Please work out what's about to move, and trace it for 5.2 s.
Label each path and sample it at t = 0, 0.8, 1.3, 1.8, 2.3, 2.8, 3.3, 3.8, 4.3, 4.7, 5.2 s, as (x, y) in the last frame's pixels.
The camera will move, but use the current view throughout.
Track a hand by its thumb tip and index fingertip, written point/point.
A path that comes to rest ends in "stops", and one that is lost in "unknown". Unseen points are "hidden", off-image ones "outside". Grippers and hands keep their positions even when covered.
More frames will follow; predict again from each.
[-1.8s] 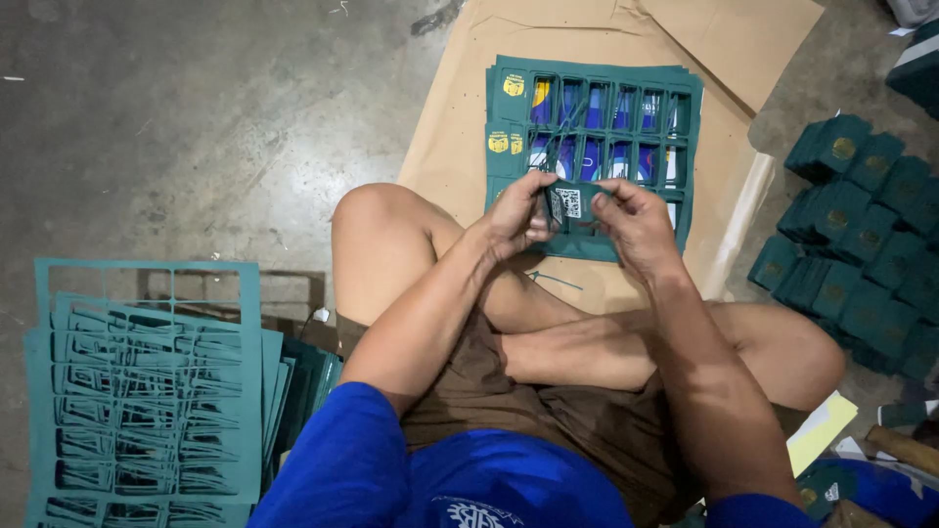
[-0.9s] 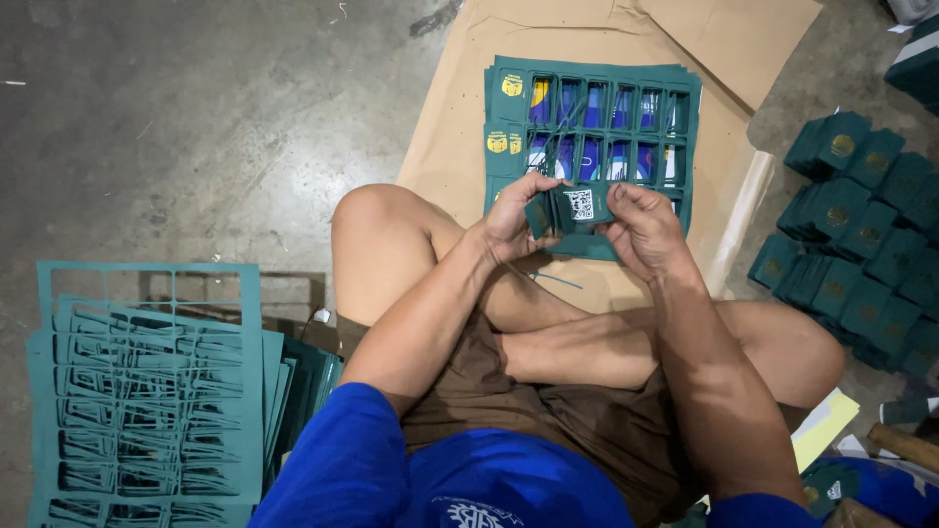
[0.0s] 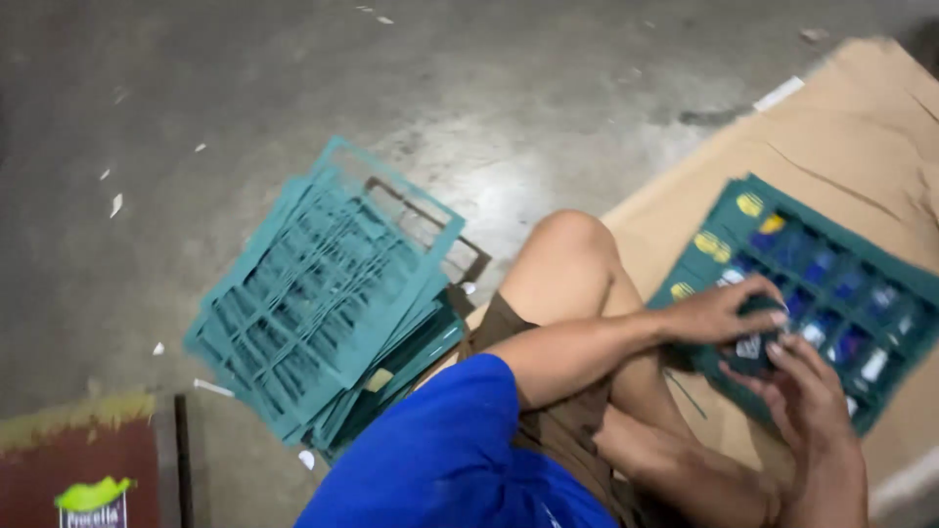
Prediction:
bundle of green tags: (757, 334) (759, 356) (762, 360) (759, 357) outside outside outside outside outside stops
left hand: (780, 322)/(777, 306) (762, 413)/(810, 339) (765, 397)/(804, 362) (767, 400)/(816, 336) (793, 384)/(832, 303) (804, 398)/(857, 329) (798, 398)/(849, 337) (734, 266)/(733, 240) (711, 252)/(696, 242) (708, 256)/(718, 227) (716, 255)/(724, 232)
right hand: (776, 349)/(771, 334) (777, 356)/(773, 366) (774, 369)/(772, 354) (738, 361)/(760, 369) outside outside outside outside outside (878, 349)/(897, 348) (808, 358)/(816, 354)

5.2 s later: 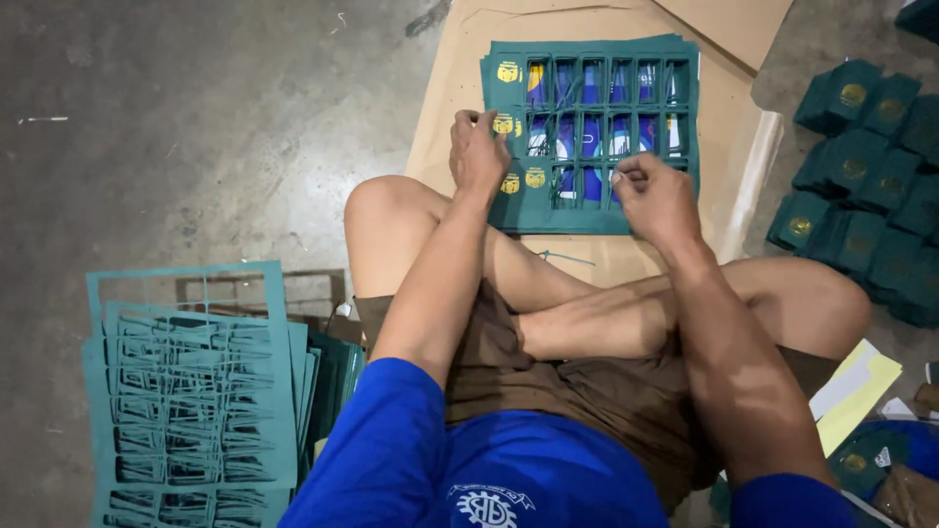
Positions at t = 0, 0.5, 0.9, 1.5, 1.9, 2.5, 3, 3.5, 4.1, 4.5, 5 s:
left hand: (503, 139)/(495, 115) (517, 207)/(508, 109) (518, 232)/(510, 123) (516, 234)/(514, 127) (515, 233)/(510, 126) (513, 233)/(511, 128) (514, 231)/(510, 127) (517, 236)/(511, 127) (516, 235)/(512, 128) (526, 210)/(503, 122) (519, 185)/(493, 190)
right hand: (616, 178)/(621, 169) (538, 187)/(555, 186) (538, 195)/(558, 170) (540, 203)/(564, 171) (533, 194)/(564, 177) (533, 185)/(556, 188) (536, 175)/(553, 183) (541, 161)/(548, 181) (542, 168)/(553, 180) (538, 165)/(555, 176) (543, 166)/(549, 183)

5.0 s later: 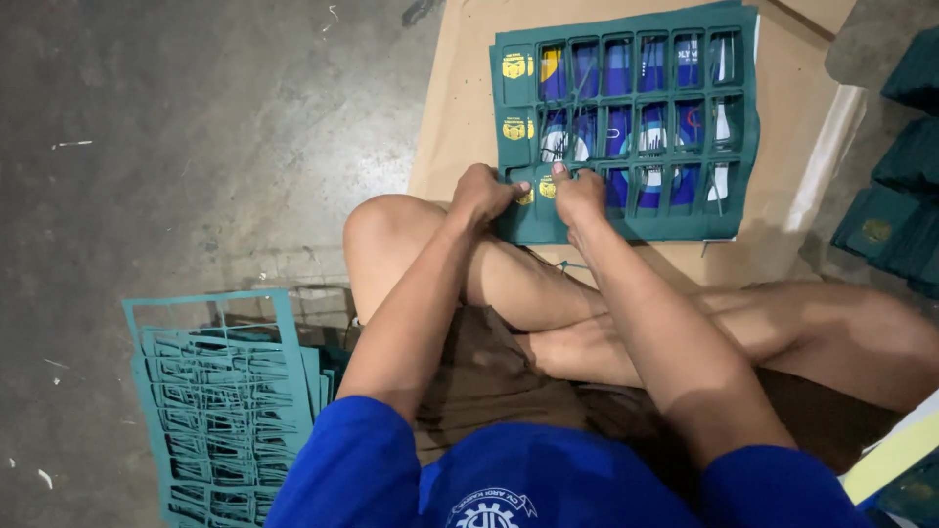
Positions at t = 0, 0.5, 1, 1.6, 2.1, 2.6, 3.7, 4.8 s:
stack of green die-cut sheets: (627, 126) (625, 128) (630, 135) (618, 134) (626, 135) (617, 134) (601, 129) (610, 114)
left hand: (529, 190)/(502, 196) (528, 183)/(517, 183) (531, 184)/(522, 187) (497, 134)/(502, 172) (496, 132)/(503, 166) (494, 133)/(503, 164) (479, 139)/(488, 164) (475, 138)/(469, 132)
right hand: (556, 164)/(565, 180) (555, 165)/(569, 177) (558, 176)/(575, 182) (546, 174)/(567, 180) (547, 175)/(550, 186) (550, 179)/(571, 183) (684, 132)/(679, 116) (604, 221)/(600, 182)

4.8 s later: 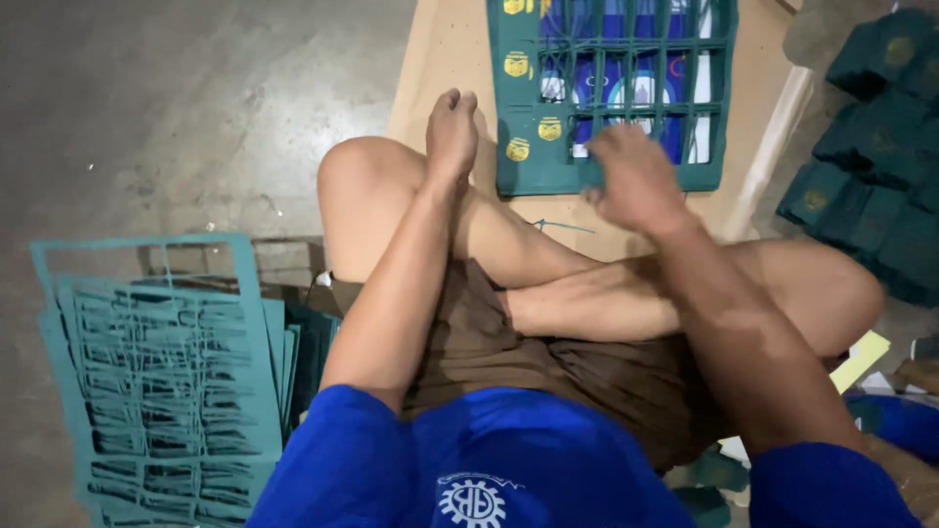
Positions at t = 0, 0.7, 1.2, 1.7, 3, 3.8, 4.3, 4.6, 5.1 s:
left hand: (466, 94)/(458, 89) (497, 124)/(492, 139) (500, 119)/(505, 144) (495, 113)/(505, 136) (510, 146)/(495, 163) (508, 155)/(483, 131) (512, 159)/(487, 107) (538, 210)/(515, 98) (538, 211)/(516, 95)
right hand: (591, 191)/(591, 150) (573, 196)/(570, 153) (575, 195)/(570, 162) (577, 202)/(569, 161) (591, 195)/(575, 166) (588, 190)/(582, 176) (585, 178)/(587, 138) (541, 153)/(567, 142) (537, 152)/(571, 140)

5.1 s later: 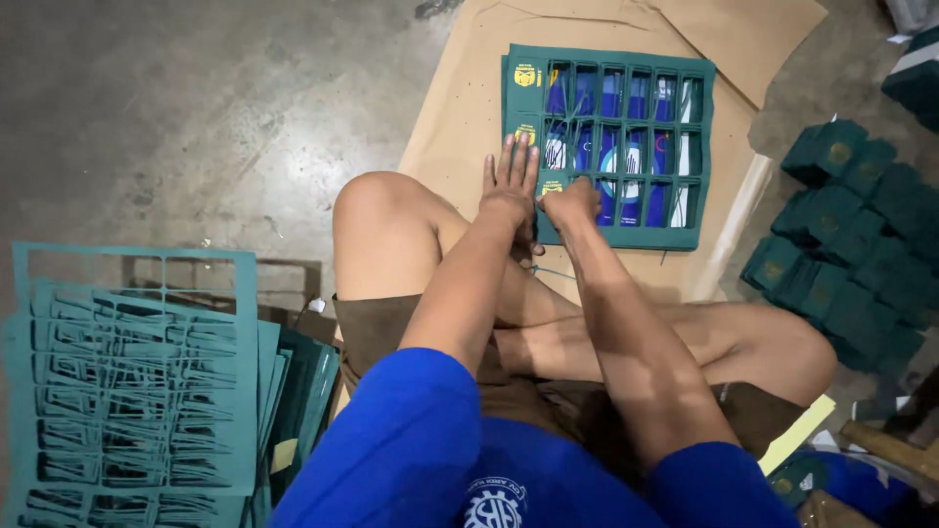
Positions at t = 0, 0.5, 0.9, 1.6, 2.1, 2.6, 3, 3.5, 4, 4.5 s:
stack of green die-cut sheets: (606, 148) (607, 144) (605, 144) (618, 143) (611, 158) (618, 160) (614, 163) (613, 182) stops
left hand: (539, 253)/(531, 146) (533, 252)/(531, 145) (533, 251)/(531, 145) (533, 255)/(532, 150) (530, 259)/(531, 158) (535, 259)/(534, 160) stops
right hand: (539, 199)/(569, 193) (543, 198)/(557, 198) (554, 164)/(553, 176) (562, 168)/(548, 177) (562, 173)/(549, 181) (562, 178)/(554, 188) (558, 179)/(546, 186) (557, 187)/(546, 197) (556, 182)/(539, 184) (559, 181)/(545, 188)

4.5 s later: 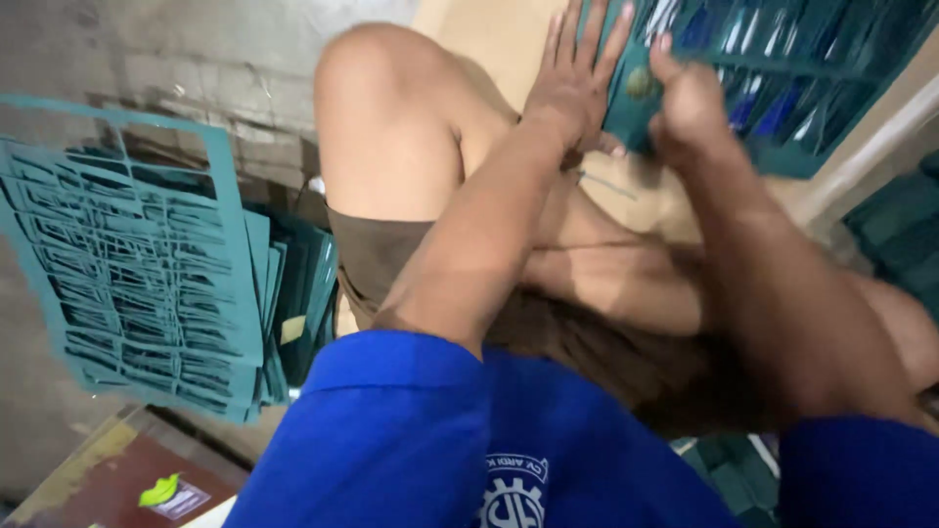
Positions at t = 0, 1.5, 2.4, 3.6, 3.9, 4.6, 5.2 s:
stack of green die-cut sheets: (763, 51) (747, 8) (744, 51) (754, 51) (754, 50) (751, 34) (743, 56)
left hand: (620, 149)/(623, 7) (623, 169)/outside (592, 88)/(558, 57) (600, 77)/(590, 49) (598, 80)/(575, 59) (609, 161)/(607, 128) (602, 151)/(611, 76)
right hand: (663, 36)/(637, 47) (658, 34)/(640, 57) (655, 63)/(636, 80) (619, 89)/(636, 103) (631, 89)/(657, 93) (642, 107)/(675, 77) (649, 99)/(664, 76)

